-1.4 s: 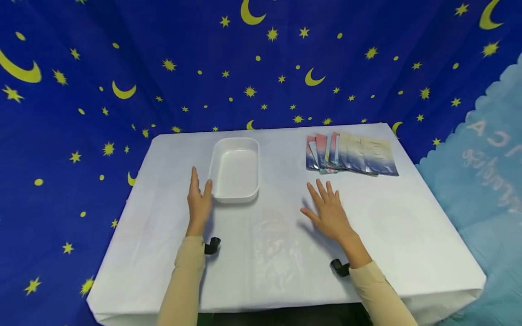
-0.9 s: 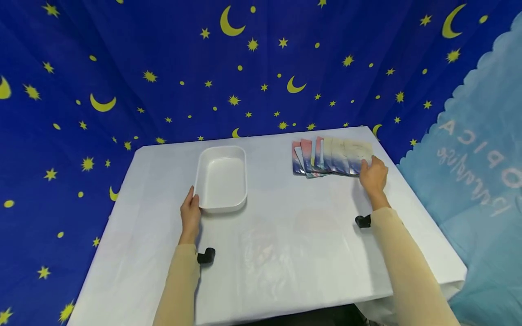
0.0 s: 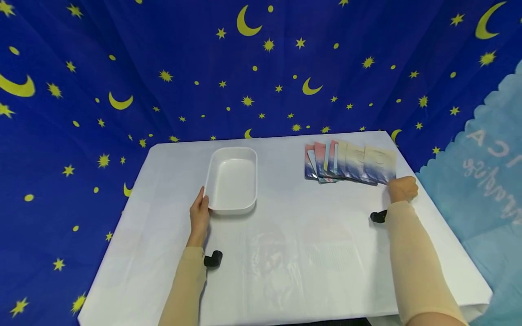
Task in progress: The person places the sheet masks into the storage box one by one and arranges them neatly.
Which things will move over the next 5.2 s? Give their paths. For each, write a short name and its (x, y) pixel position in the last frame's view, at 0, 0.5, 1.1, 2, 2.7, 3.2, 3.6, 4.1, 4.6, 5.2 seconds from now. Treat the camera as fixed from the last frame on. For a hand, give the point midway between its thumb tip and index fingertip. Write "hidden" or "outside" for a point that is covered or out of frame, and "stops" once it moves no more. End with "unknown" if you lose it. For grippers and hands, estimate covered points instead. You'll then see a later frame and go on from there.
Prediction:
white plastic storage box: (232, 180) (232, 180) (233, 179) (245, 186) stops
cream and blue sheet mask packet: (379, 166) (381, 168) (321, 154) (244, 186) (247, 193) stops
cream and blue sheet mask packet: (357, 164) (357, 164) (357, 164) (357, 164) (357, 164) (357, 164) (361, 163) (360, 162) (359, 164) (337, 158)
left hand: (202, 192) (202, 191) (205, 193) (218, 200) stops
right hand: (401, 184) (393, 184) (337, 176) (254, 194) (266, 189) (352, 159) (377, 171) (381, 178) (374, 183) (351, 179)

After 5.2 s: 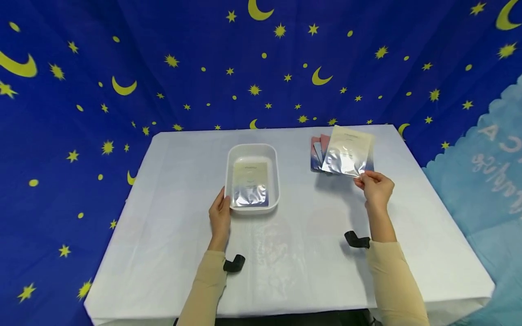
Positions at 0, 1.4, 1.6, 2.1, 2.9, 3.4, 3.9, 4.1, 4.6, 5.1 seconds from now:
cream and blue sheet mask packet: (347, 151) (247, 179) (247, 179) (250, 183) stops
cream and blue sheet mask packet: (357, 153) (357, 153) (357, 153) (357, 153) (357, 153) (362, 155) (361, 156) (361, 156) (348, 146) (298, 150)
right hand: (359, 174) (261, 187) (260, 187) (263, 183) (371, 162) (375, 172) unknown

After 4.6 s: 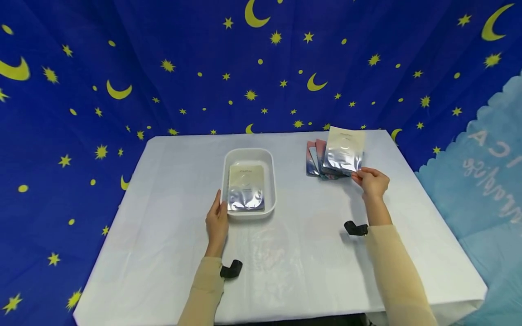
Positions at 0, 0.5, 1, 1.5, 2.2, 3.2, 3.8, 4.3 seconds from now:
cream and blue sheet mask packet: (344, 150) (295, 154) (255, 177) (249, 180) (251, 186) (248, 182) stops
right hand: (357, 171) (312, 176) (274, 191) (264, 191) (263, 191) (360, 173) (365, 176) (363, 176)

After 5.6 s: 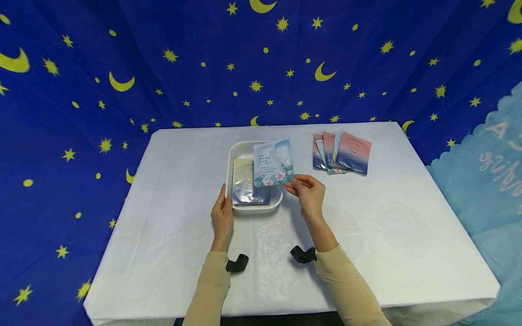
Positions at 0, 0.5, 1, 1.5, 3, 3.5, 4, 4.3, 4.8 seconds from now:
light blue floral sheet mask packet: (273, 164) (254, 178) (252, 184) stops
pink and blue sheet mask packet: (354, 153) (354, 153) (354, 153) (354, 153) (353, 153) (356, 155) (353, 149) (330, 145) (283, 154)
right hand: (291, 178) (269, 183) (267, 184) (302, 172) (368, 169) (367, 172) (361, 169) (341, 167) (300, 174)

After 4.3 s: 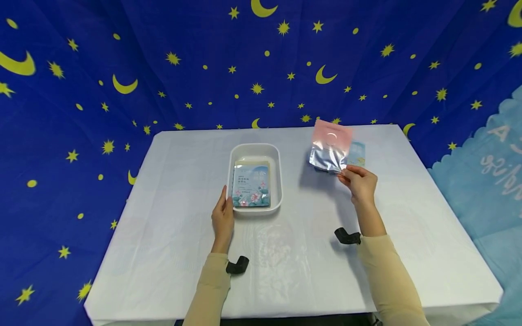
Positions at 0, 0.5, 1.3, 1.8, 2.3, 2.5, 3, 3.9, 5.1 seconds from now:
pink and blue sheet mask packet: (330, 147) (284, 156) (256, 176) (252, 179) (254, 180) (255, 183) (250, 183) stops
right hand: (341, 169) (301, 176) (269, 188) (263, 190) (263, 188) (266, 187) (330, 158) (362, 166) (361, 168)

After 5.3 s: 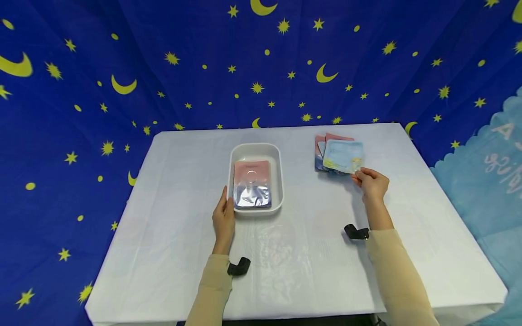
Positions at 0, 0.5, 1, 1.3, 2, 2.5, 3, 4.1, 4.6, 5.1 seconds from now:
light blue and yellow sheet mask packet: (343, 156) (314, 159) (273, 166) (259, 172) (250, 181) (252, 185) stops
right hand: (357, 170) (329, 176) (290, 181) (275, 184) (264, 188) (272, 186) (339, 162) (355, 169) (360, 170) (363, 172)

